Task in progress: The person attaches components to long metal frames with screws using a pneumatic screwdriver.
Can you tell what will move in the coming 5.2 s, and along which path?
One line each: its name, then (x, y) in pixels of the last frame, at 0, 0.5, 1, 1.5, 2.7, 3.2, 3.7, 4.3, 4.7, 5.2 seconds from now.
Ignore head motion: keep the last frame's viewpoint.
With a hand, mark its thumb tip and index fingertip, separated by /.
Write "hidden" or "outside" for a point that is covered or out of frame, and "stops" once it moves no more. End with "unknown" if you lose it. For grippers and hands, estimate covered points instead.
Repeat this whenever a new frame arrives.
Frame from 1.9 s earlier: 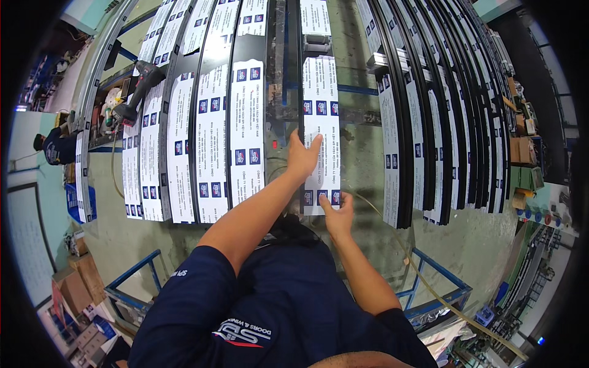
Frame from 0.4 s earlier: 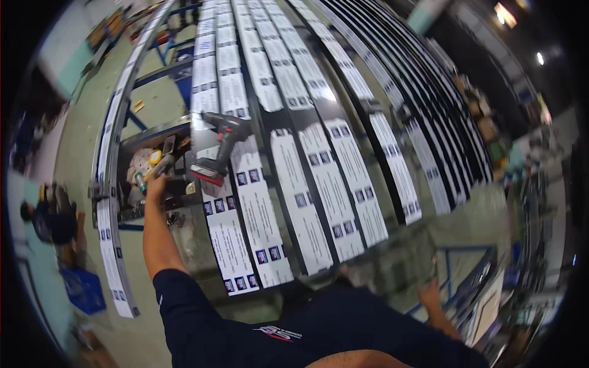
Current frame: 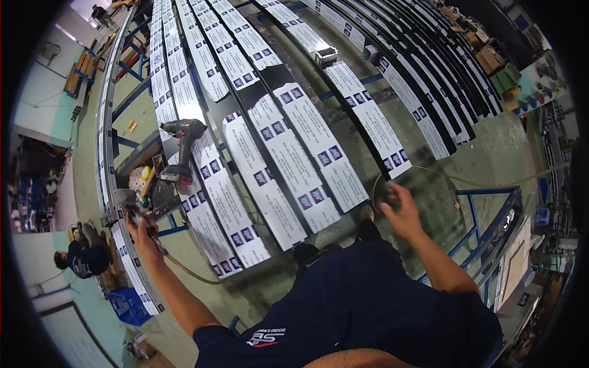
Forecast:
grey pneumatic screwdriver: (147, 204) (418, 123) (505, 87) (398, 40) (358, 36) (342, 26) (343, 25) (352, 26) stops
left hand: (144, 218)/(134, 209) (417, 169)/(414, 139) (463, 120)/(464, 96) (336, 51)/(335, 38) (355, 51)/(335, 34) (329, 57)/(324, 50) stops
right hand: (384, 209)/(392, 186) (424, 154)/(403, 129) (507, 98)/(489, 85) (395, 48)/(392, 48) (360, 44)/(359, 46) (345, 37)/(349, 37) (346, 37)/(349, 36) (343, 34)/(344, 33) stops

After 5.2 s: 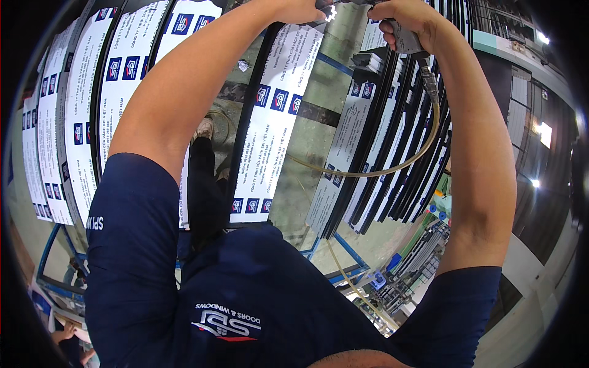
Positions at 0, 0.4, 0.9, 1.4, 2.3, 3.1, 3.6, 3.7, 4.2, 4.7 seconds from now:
grey pneumatic screwdriver: (402, 29) (403, 32) (407, 34) (418, 40) (404, 61) (380, 30) (377, 26) (377, 26) (392, 50) (388, 50)
left hand: (320, 16)/(323, 5) (320, 15)/(324, 4) (324, 11)/(325, 5) (330, 8)/(329, 1) (317, 13)/(331, 10) (310, 11)/(322, 10) stops
right hand: (373, 13)/(377, 17) (373, 14)/(380, 18) (375, 14)/(382, 18) (382, 10)/(387, 13) (379, 36)/(381, 39) (363, 32)/(365, 32) (367, 33)/(367, 32) (366, 33)/(367, 32) (368, 33)/(369, 37) (359, 27)/(364, 33)

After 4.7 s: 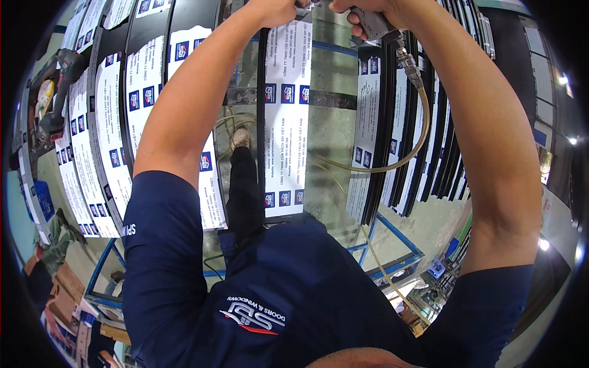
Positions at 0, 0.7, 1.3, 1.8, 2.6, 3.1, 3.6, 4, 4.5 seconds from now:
grey pneumatic screwdriver: (371, 22) outside outside outside outside outside outside stops
small aluminium bracket: (303, 10) (309, 3) outside (296, 5) stops
left hand: (291, 9)/(300, 5) (310, 18)/(304, 14) (325, 3)/outside outside (277, 2)/outside (275, 2)/outside outside outside outside
right hand: (335, 9)/(342, 14) (336, 15)/(334, 14) outside outside outside/(318, 1) outside/(315, 0) outside stops

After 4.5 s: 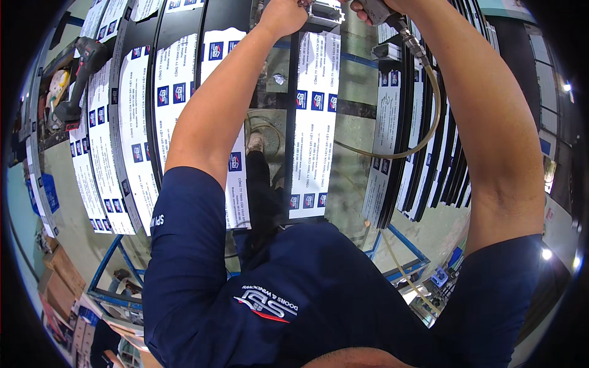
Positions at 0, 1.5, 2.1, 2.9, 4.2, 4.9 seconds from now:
grey pneumatic screwdriver: (377, 11) (412, 7) (364, 14) outside outside outside
left hand: (296, 3)/outside outside (304, 8)/(311, 5) (304, 18)/(311, 13) (310, 20)/(309, 15) (313, 19)/(309, 15)
right hand: outside/(348, 3) outside (343, 9)/(347, 12) (338, 17)/(344, 22) (332, 8)/(346, 19) outside/(345, 2)

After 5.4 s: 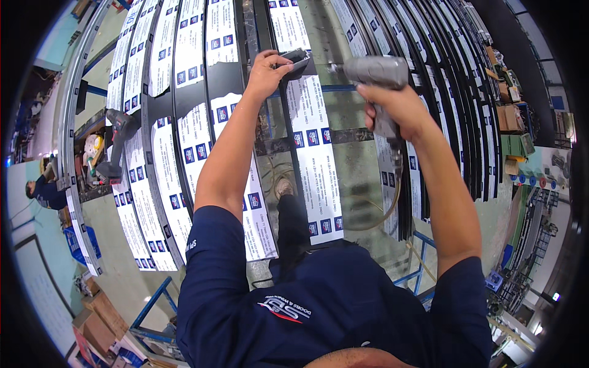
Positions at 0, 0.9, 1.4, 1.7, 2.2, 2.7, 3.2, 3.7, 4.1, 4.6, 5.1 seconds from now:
grey pneumatic screwdriver: (379, 79) (403, 123) (395, 118) (391, 114) (408, 125) (405, 135) (402, 140) (400, 144) (403, 148) (408, 151) (407, 155)
small aluminium bracket: (295, 61) (358, 136) (351, 125) (350, 119) (298, 60) (297, 61) (298, 62) (298, 62) (302, 59) (305, 62) (304, 65)
left hand: (288, 63)/(285, 58) (337, 87)/(340, 90) (339, 135)/(333, 114) (335, 120)/(328, 106) (289, 56)/(279, 65) (288, 55)/(275, 63) (271, 57)/(272, 50) (285, 48)/(284, 47) (303, 49)/(298, 49) (307, 59)/(302, 56) (308, 60)/(303, 59)
right hand: (360, 90)/(359, 90) (374, 141)/(381, 116) (371, 125)/(377, 113) (373, 114)/(373, 110) (390, 126)/(386, 120) (388, 139)/(385, 132) (386, 144)/(383, 136) (384, 148)/(381, 139) (387, 152)/(384, 144) (391, 154)/(388, 147) (392, 158)/(389, 148)

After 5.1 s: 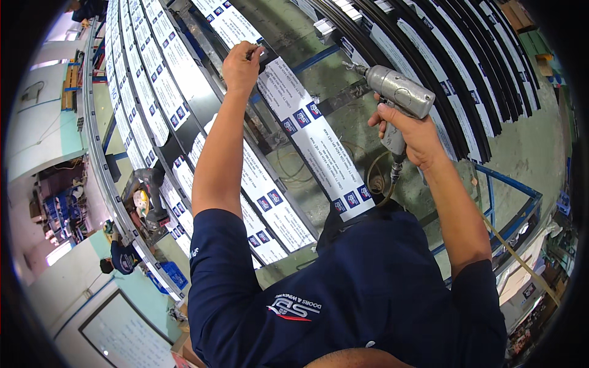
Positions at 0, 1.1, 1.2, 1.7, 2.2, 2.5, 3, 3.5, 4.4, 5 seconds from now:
grey pneumatic screwdriver: (399, 97) (411, 105) (414, 107) (416, 112) (415, 111) (411, 110) (388, 65) (329, 36) (328, 30) (278, 20)
small aluminium bracket: (260, 55) (255, 52) (259, 53) (261, 56) (262, 56) (259, 55) (267, 53) (255, 58) (242, 65) (258, 56)
left hand: (262, 49)/(257, 50) (255, 57)/(250, 42) (256, 57)/(254, 41) (252, 60)/(253, 46) (253, 60)/(254, 45) (251, 60)/(252, 45) (261, 60)/(264, 45) (258, 60)/(255, 42) (305, 51)/(299, 49) (265, 51)/(264, 47)
right hand: (380, 108)/(376, 96) (391, 115)/(387, 106) (395, 114)/(388, 105) (399, 118)/(393, 109) (396, 119)/(392, 112) (392, 118)/(388, 110) (372, 81)/(371, 74) (320, 44)/(319, 48) (322, 45)/(318, 49) (282, 39)/(292, 39)

